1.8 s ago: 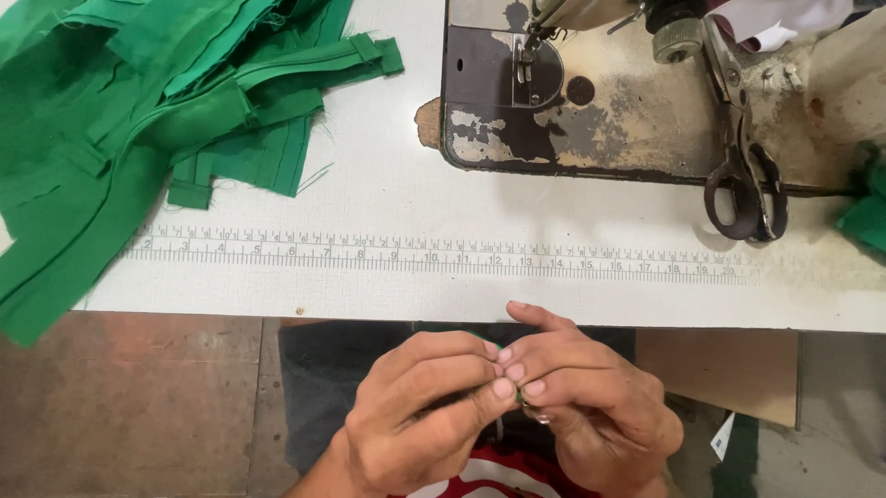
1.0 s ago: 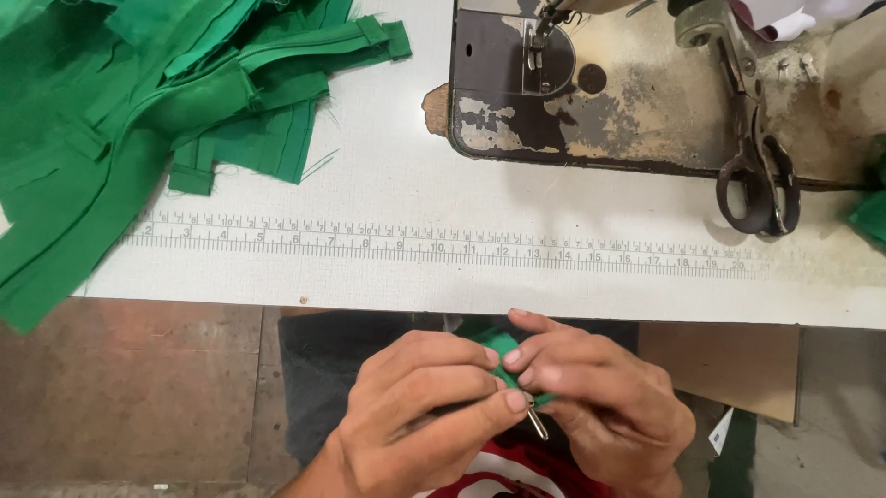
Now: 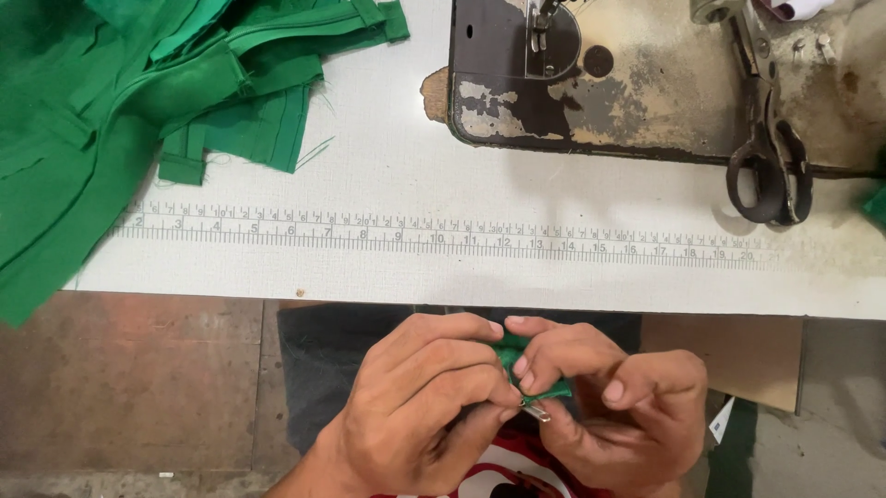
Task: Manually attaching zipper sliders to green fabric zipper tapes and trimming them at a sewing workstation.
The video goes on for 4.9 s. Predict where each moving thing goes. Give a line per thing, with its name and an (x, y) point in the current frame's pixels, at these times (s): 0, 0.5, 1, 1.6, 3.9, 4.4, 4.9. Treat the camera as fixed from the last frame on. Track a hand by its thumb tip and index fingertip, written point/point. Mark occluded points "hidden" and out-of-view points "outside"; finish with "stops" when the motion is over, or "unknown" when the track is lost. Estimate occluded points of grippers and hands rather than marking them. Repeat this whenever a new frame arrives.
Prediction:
green fabric zipper tape: (511, 365) (516, 359) (530, 354) (501, 351) hidden hidden (470, 292)
small metal zipper slider: (534, 409) (499, 356) (506, 347) (524, 389) hidden hidden hidden
left hand: (511, 392)/(509, 392) (488, 359)/(488, 361) (494, 352)/(496, 360) (489, 376)/(499, 373) unknown
right hand: (554, 401)/(624, 396) (524, 389)/(530, 323) (516, 357)/(512, 366) (517, 384)/(520, 360) unknown

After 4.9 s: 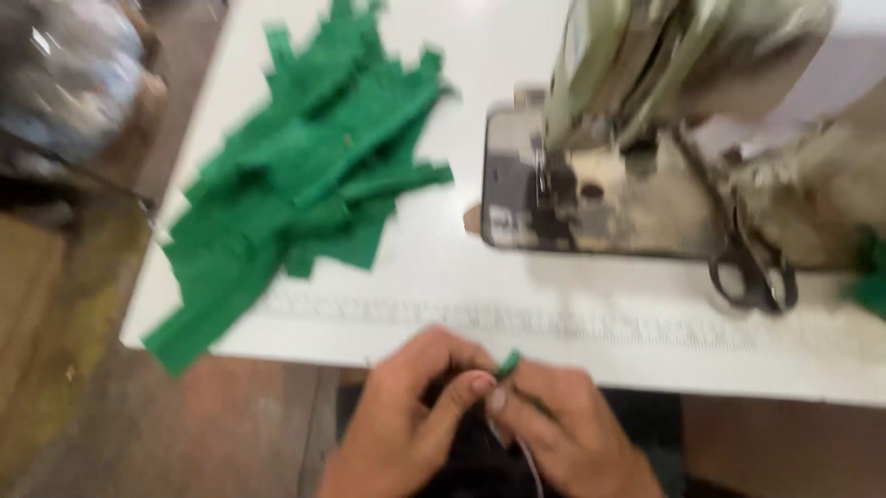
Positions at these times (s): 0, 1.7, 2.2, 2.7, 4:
green fabric zipper tape: (508, 365) hidden hidden (469, 328) (510, 344)

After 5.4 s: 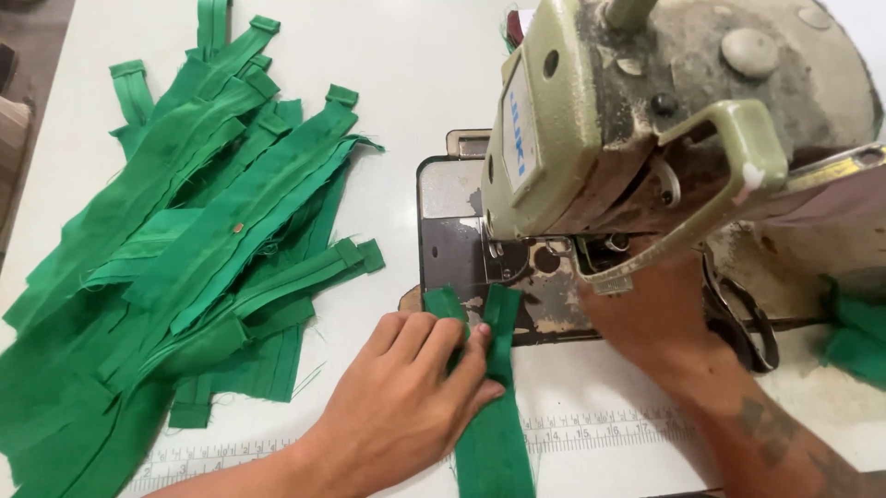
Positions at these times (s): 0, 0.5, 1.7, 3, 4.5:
green fabric zipper tape: (491, 422) (495, 425) (499, 426) (499, 426) (511, 403)
left hand: (508, 383)/(480, 333) (509, 385)/(492, 310) (511, 389)/(486, 314) (508, 385)/(484, 307) (504, 357)/(496, 273)
right hand: (565, 277)/(609, 296) (526, 301)/(510, 295) (552, 316)/(527, 290) (522, 316)/(509, 303) (558, 306)/(504, 260)

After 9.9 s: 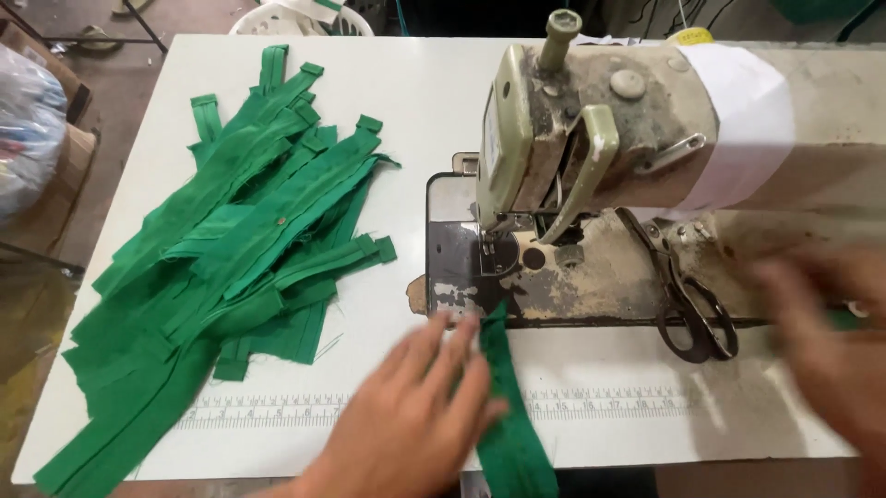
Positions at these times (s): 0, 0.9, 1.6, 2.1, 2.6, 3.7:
green fabric zipper tape: (509, 422) (520, 412) (422, 416) (459, 277) (350, 344) (347, 339)
large black-handled scissors: (677, 284) (608, 457) (693, 387) (700, 317) stops
left hand: (520, 418)/(488, 361) (505, 381)/(467, 325) (416, 378)/(458, 329) (442, 268)/(448, 242) (523, 237)/(512, 232) (494, 260)/(490, 274)

